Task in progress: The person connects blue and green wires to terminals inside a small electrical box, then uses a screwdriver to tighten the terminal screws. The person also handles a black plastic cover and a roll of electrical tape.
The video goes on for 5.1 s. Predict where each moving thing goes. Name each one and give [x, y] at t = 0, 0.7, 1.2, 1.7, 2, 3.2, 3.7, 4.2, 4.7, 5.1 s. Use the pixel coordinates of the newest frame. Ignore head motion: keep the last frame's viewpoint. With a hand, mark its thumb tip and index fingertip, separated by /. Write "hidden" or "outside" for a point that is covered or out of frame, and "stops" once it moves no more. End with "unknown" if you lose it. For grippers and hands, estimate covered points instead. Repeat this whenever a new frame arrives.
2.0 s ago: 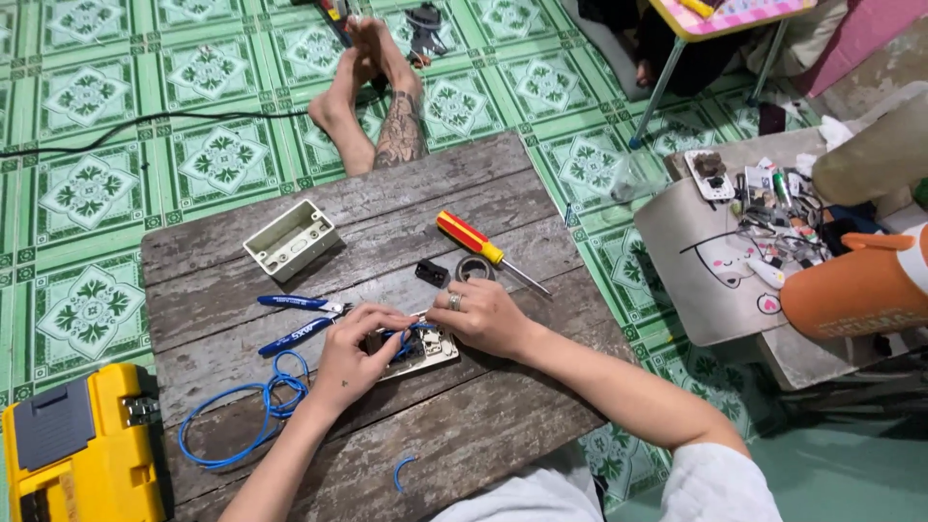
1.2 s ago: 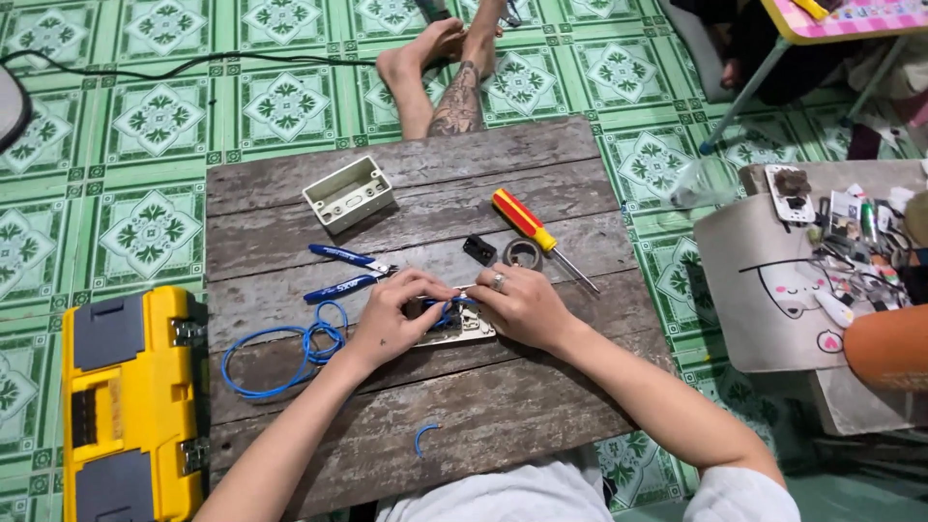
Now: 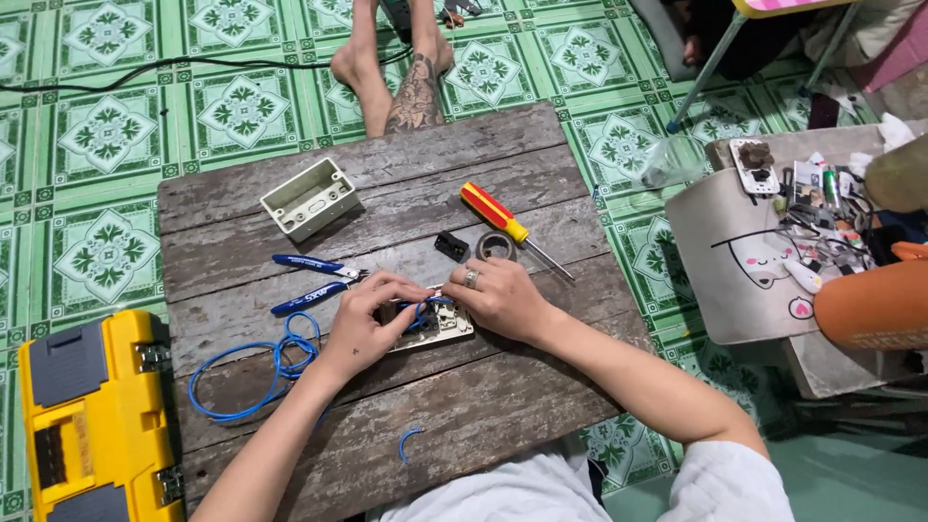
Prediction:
right hand: [448, 284]/[450, 290] [447, 289]/[450, 294] [444, 292]/[445, 296] [442, 293]/[442, 298] [440, 295]/[444, 299] [439, 293]/[439, 300] [441, 289]/[441, 292] [438, 296]/[439, 295] stops

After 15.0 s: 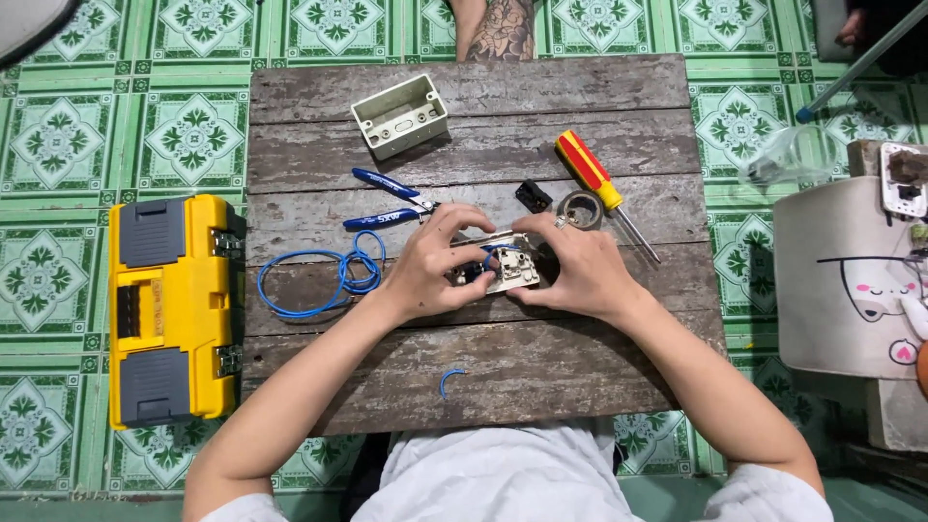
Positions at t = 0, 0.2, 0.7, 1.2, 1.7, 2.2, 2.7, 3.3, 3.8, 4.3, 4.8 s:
white socket plate with blue wires: [494, 264] [496, 261] [495, 261] [486, 258] [486, 258] [487, 258] [488, 259] [488, 251] [488, 244] [487, 239] [480, 245]
left hand: [497, 269]/[492, 262] [499, 265]/[488, 261] [493, 272]/[487, 263] [490, 269]/[483, 261] [488, 267]/[481, 265] [487, 276]/[483, 269] [491, 281]/[493, 266] [489, 260]/[484, 254] [487, 251]/[481, 244] [485, 249]/[479, 243] [483, 257]/[482, 250]
right hand: [517, 291]/[520, 234] [515, 292]/[516, 224] [512, 293]/[517, 228] [511, 289]/[513, 225] [511, 287]/[518, 228] [508, 286]/[513, 225] [506, 284]/[508, 220] [504, 281]/[507, 214] [505, 273]/[509, 210] [504, 268]/[509, 205] [558, 235]/[541, 238]

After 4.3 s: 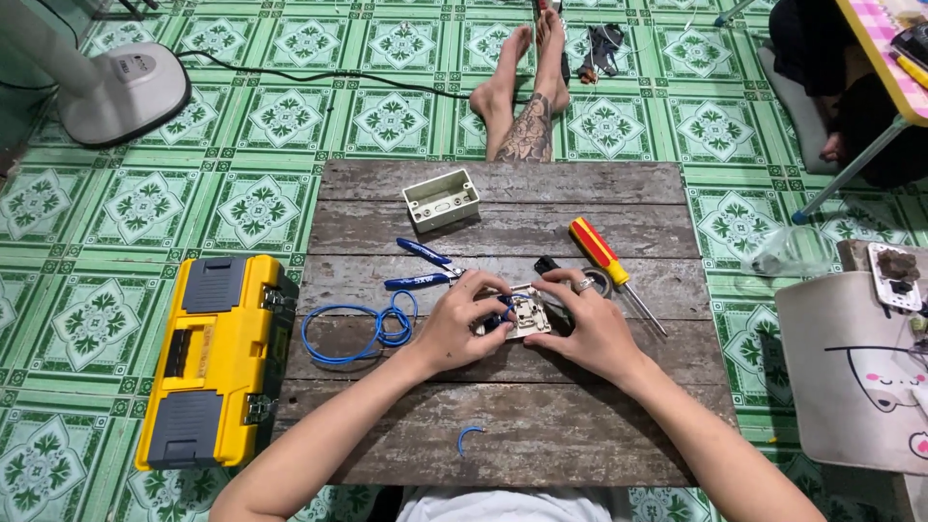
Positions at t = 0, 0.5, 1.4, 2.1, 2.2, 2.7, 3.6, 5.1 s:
right hand: [527, 343]/[533, 286] [577, 314]/[561, 317] [547, 345]/[537, 338] [537, 329]/[540, 332] [535, 328]/[539, 331] [534, 331]/[533, 326] stops

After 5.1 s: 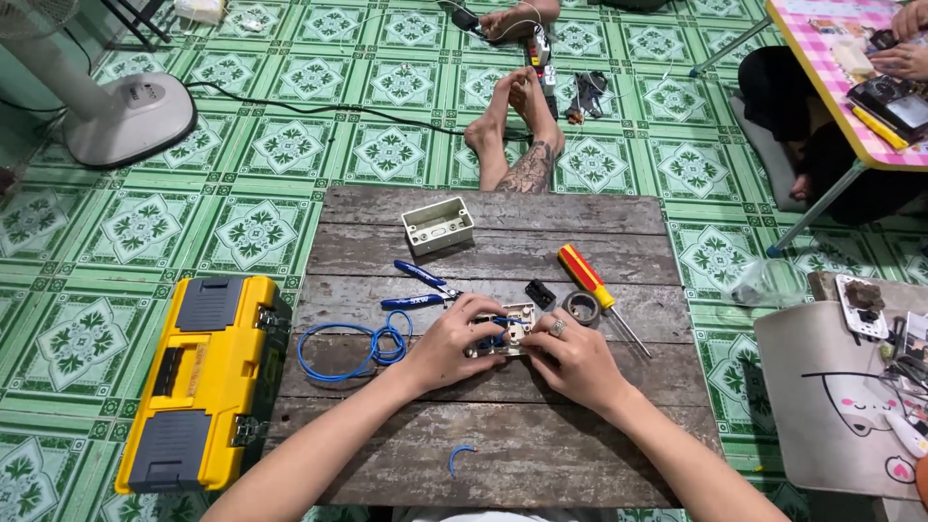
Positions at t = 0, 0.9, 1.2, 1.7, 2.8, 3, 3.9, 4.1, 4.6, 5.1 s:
right hand: [527, 346]/[525, 346] [528, 355]/[527, 355] [528, 354]/[527, 355] [527, 352]/[524, 352] [532, 351]/[533, 351] [532, 355]/[529, 352] [527, 354]/[525, 357] [528, 358]/[525, 360] [530, 370]/[540, 361] [516, 373]/[521, 317]

